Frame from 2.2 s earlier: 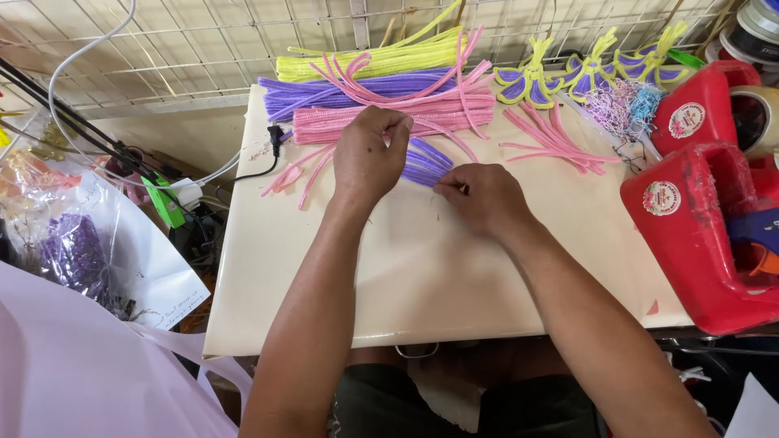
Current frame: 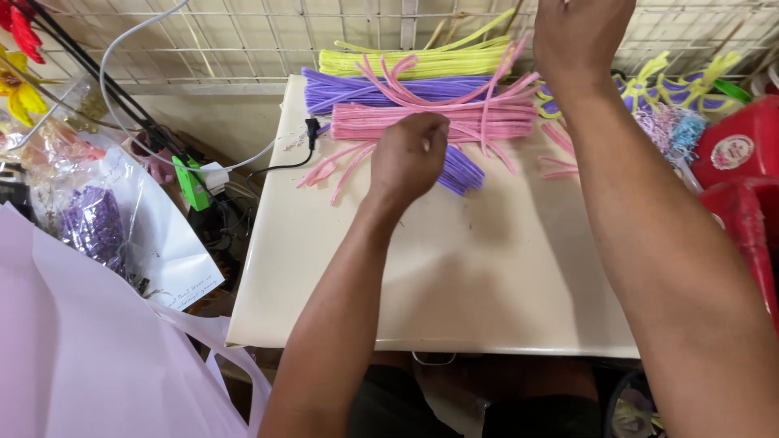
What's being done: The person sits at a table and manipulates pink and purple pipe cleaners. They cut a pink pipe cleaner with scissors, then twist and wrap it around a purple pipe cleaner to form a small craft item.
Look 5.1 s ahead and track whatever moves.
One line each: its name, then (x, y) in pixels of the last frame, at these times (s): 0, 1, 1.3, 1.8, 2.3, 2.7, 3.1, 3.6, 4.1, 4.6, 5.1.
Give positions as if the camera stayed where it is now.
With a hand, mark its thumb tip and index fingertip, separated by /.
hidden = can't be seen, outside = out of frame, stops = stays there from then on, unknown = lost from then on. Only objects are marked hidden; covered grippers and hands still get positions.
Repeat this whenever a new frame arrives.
purple pipe cleaner: hidden (520, 186) (502, 233) (508, 231) (531, 226) (518, 202) (465, 142) (462, 144) (458, 150) (470, 168) (497, 173)
left hand: (443, 128)/(445, 123) (446, 117)/(448, 118) (490, 156)/(492, 156) (501, 163)/(505, 158) (519, 169)/(517, 169) (497, 150)/(500, 143) (419, 111)/(420, 109) (406, 112)/(407, 112) (408, 113)/(407, 115) (449, 129)/(449, 130) (498, 161)/(495, 159)
right hand: outside (625, 128)/(615, 128) (513, 163)/(513, 162) (508, 168)/(503, 171) (514, 176)/(518, 169) (507, 182)/(517, 181) (507, 173)/(509, 167) (509, 174)/(504, 163) (506, 182)/(504, 182) (486, 204)/(474, 197) (500, 182)/(488, 190)

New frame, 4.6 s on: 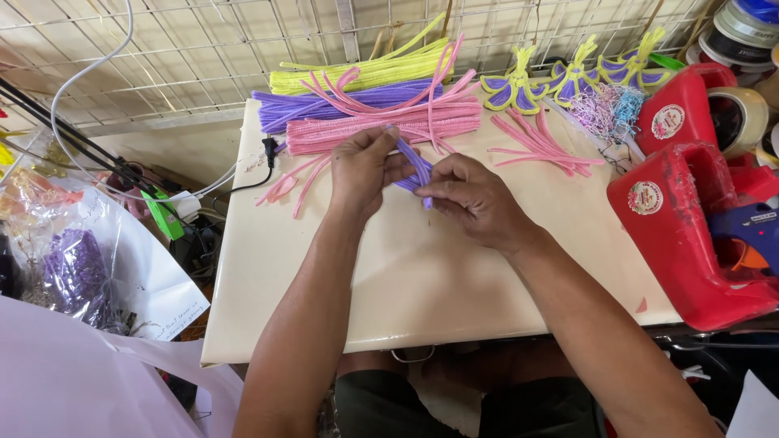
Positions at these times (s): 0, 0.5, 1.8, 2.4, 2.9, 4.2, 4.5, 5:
purple pipe cleaner: (415, 164) (440, 167) (441, 162) (439, 164) (434, 161) hidden hidden hidden
small bunch of pink pipe cleaners: hidden hidden hidden hidden hidden (375, 140) (393, 129) (396, 129)
left hand: (394, 130)/(396, 131) (438, 155)/(438, 154) (433, 144)/(435, 140) (431, 149)/(434, 146) (417, 139)/(421, 137) (385, 174)/(383, 174) (386, 146)/(379, 146) (392, 125)/(403, 114)
right hand: (430, 196)/(416, 191) (442, 174)/(432, 184) (461, 164)/(443, 158) (450, 185)/(441, 181) (446, 177)/(450, 192) (431, 148)/(438, 133) (434, 120)/(442, 122) (430, 123)/(419, 117)

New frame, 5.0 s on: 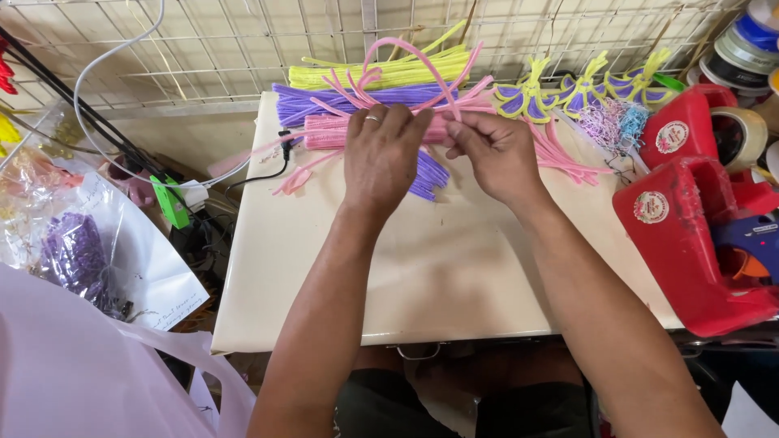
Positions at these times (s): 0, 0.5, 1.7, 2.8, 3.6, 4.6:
small bunch of pink pipe cleaners: (420, 128) (385, 123) (441, 144) (444, 140) (442, 150) (451, 108)
left hand: (417, 124)/(428, 114) (357, 127)/(349, 134) (441, 150)/(439, 156) (437, 141)/(447, 135) (433, 156)/(440, 154) (415, 134)/(428, 118)
right hand: (454, 124)/(444, 118) (439, 143)/(442, 153) (466, 138)/(464, 134) (445, 144)/(445, 139) (467, 132)/(464, 130) (508, 79)/(506, 78)

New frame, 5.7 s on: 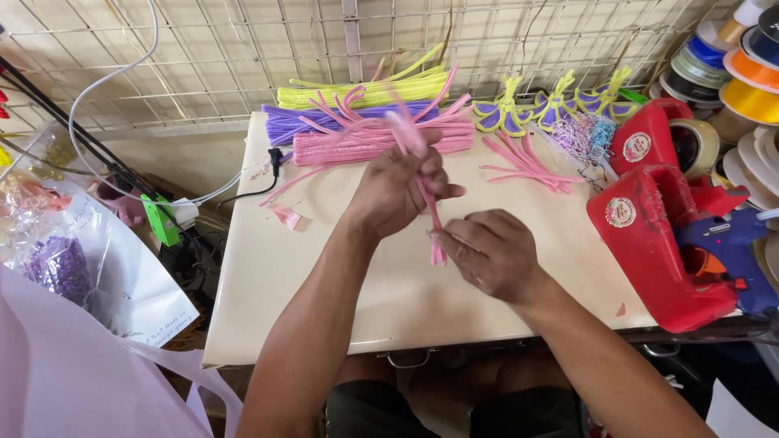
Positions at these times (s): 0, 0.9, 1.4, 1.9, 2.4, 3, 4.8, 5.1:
small bunch of pink pipe cleaners: (424, 189) (418, 250) (428, 216) (432, 211) (439, 199) (443, 223) (478, 221) (487, 201)
left hand: (424, 150)/(442, 134) (390, 123)/(448, 148) (412, 136)/(452, 140) (450, 166)/(445, 153) (451, 191)/(459, 208) (439, 180)/(468, 222) (513, 175)/(495, 198) (536, 206)/(496, 207)
right hand: (438, 239)/(438, 235) (461, 247)/(460, 250) (435, 186)/(430, 183) (439, 182)/(439, 184) (464, 178)/(469, 149) (492, 223)/(485, 221) (724, 314)/(745, 316) unknown

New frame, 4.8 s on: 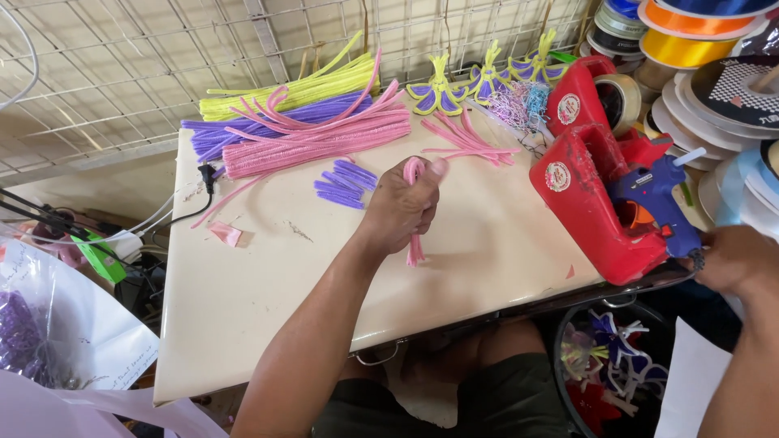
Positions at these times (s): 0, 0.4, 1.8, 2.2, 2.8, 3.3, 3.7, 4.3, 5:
small bunch of pink pipe cleaners: (414, 209) (418, 188) (447, 210) (450, 215) (397, 184) (394, 198) (391, 192) (397, 193) (451, 194)
scissors with dark blue handles: hidden hidden (470, 252) (474, 259) (746, 271) hidden hidden hidden hidden
left hand: (439, 159)/(427, 184) (466, 187)/(428, 193) (464, 235)/(465, 231) (462, 239)/(460, 240) (437, 169)/(408, 187) (410, 140)/(424, 182) (375, 128)/(422, 157) (369, 128)/(408, 165) (349, 146)/(358, 152)

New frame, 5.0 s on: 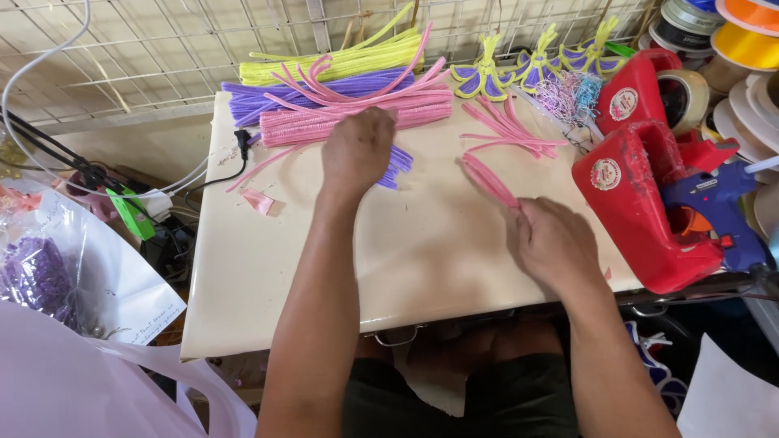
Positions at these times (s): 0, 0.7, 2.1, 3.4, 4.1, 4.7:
small bunch of pink pipe cleaners: (492, 183) (514, 181) hidden (512, 176) stops
short pink pipe cleaner piece: hidden hidden (472, 171) (465, 156) (450, 148) (460, 153)
pile of folded purple pipe cleaners: (393, 165) (370, 164) (354, 164) stops
left hand: (392, 123)/(399, 131) (381, 158)/(381, 131) (462, 152)/(463, 148) (443, 137)/(443, 136) (439, 140)/(441, 138) (439, 147)/(440, 154)
right hand: (519, 216)/(514, 219) (536, 179)/(534, 172) (475, 159)/(478, 153) (469, 170)/(475, 158) (501, 176)/(501, 167) (515, 170)/(519, 167)

